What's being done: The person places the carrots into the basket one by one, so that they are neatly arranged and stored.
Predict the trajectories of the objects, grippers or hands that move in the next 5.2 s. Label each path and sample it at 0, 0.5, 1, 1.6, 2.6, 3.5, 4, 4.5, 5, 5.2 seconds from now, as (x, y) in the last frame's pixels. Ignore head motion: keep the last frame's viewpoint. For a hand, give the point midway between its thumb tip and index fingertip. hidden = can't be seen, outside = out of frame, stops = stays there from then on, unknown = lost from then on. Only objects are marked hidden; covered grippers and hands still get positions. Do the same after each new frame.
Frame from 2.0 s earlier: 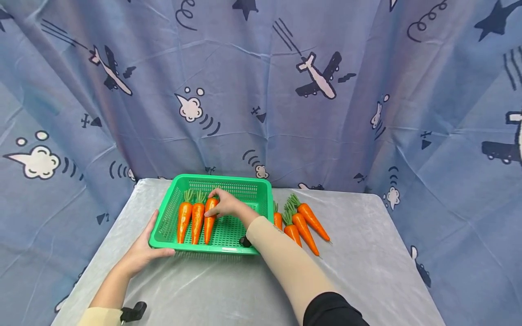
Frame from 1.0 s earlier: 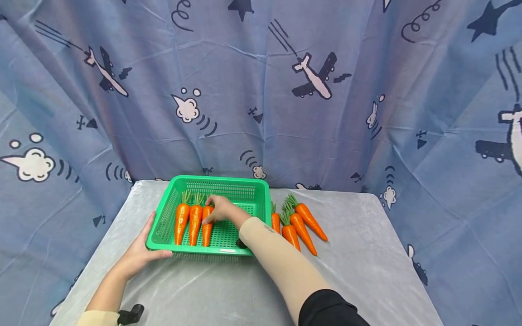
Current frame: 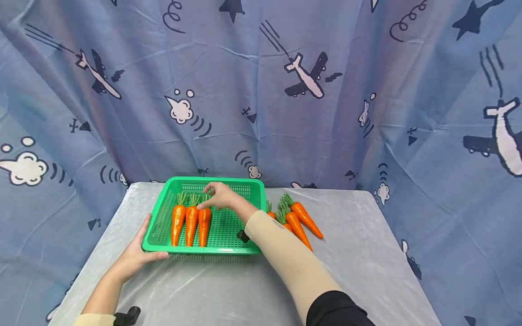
orange carrot: (306, 219) (306, 219) (306, 219) (306, 219) (306, 219) (306, 216) (304, 211) (289, 209) (269, 211) (260, 212)
right hand: (210, 200) (215, 191) (235, 187) (278, 187) (306, 203) (309, 203) (311, 195) (296, 194) (276, 195) (267, 197)

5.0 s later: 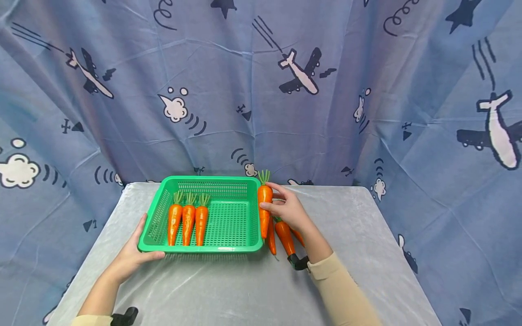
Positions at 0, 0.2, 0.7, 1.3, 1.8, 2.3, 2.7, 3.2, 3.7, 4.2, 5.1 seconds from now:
orange carrot: (264, 208) (256, 210) (233, 212) (215, 214) (211, 216) (212, 220) stops
right hand: (271, 193) (262, 195) (240, 196) (222, 198) (219, 201) (219, 208) (218, 211) (219, 205) (220, 203) (240, 194) (294, 203)

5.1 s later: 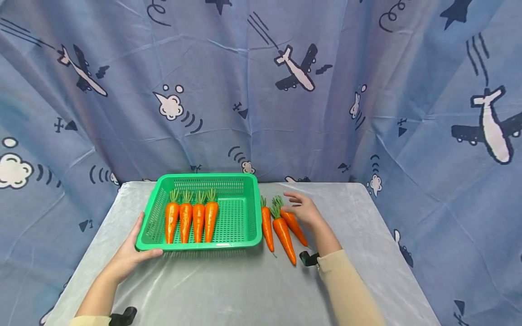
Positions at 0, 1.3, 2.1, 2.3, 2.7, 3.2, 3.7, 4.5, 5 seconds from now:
orange carrot: (294, 226) (295, 219) (285, 208) (280, 208) (264, 209) (237, 210) (221, 211) (221, 217) (223, 220)
right hand: (291, 200) (301, 203) (295, 191) (289, 190) (273, 191) (247, 191) (232, 193) (231, 203) (231, 208)

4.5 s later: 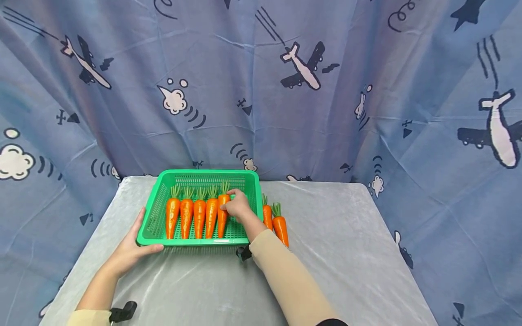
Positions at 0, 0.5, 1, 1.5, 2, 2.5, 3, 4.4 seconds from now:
orange carrot: (281, 232) (281, 232) (281, 232) (281, 232) (281, 232) (281, 232) (283, 237) (273, 211)
right hand: (233, 201) (233, 206) (235, 197) (241, 191) (274, 187) (288, 209) (286, 221) (280, 192)

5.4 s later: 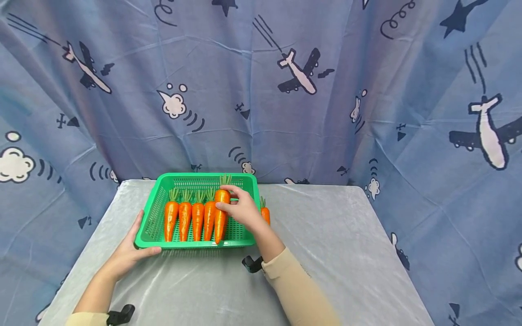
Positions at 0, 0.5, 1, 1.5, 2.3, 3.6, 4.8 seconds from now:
orange carrot: (220, 214) (199, 211) (191, 215) stops
right hand: (226, 195) (207, 191) (197, 199) (196, 202) (200, 195) (267, 184) (271, 214)

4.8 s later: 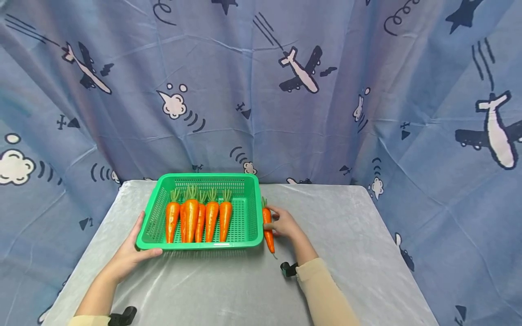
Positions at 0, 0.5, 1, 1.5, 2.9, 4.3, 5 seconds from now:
orange carrot: (268, 229) (268, 229) (273, 220) (275, 210) (224, 211) (205, 216) (204, 216)
right hand: (273, 215) (274, 216) (281, 206) (284, 196) (232, 195) (212, 202) (211, 202)

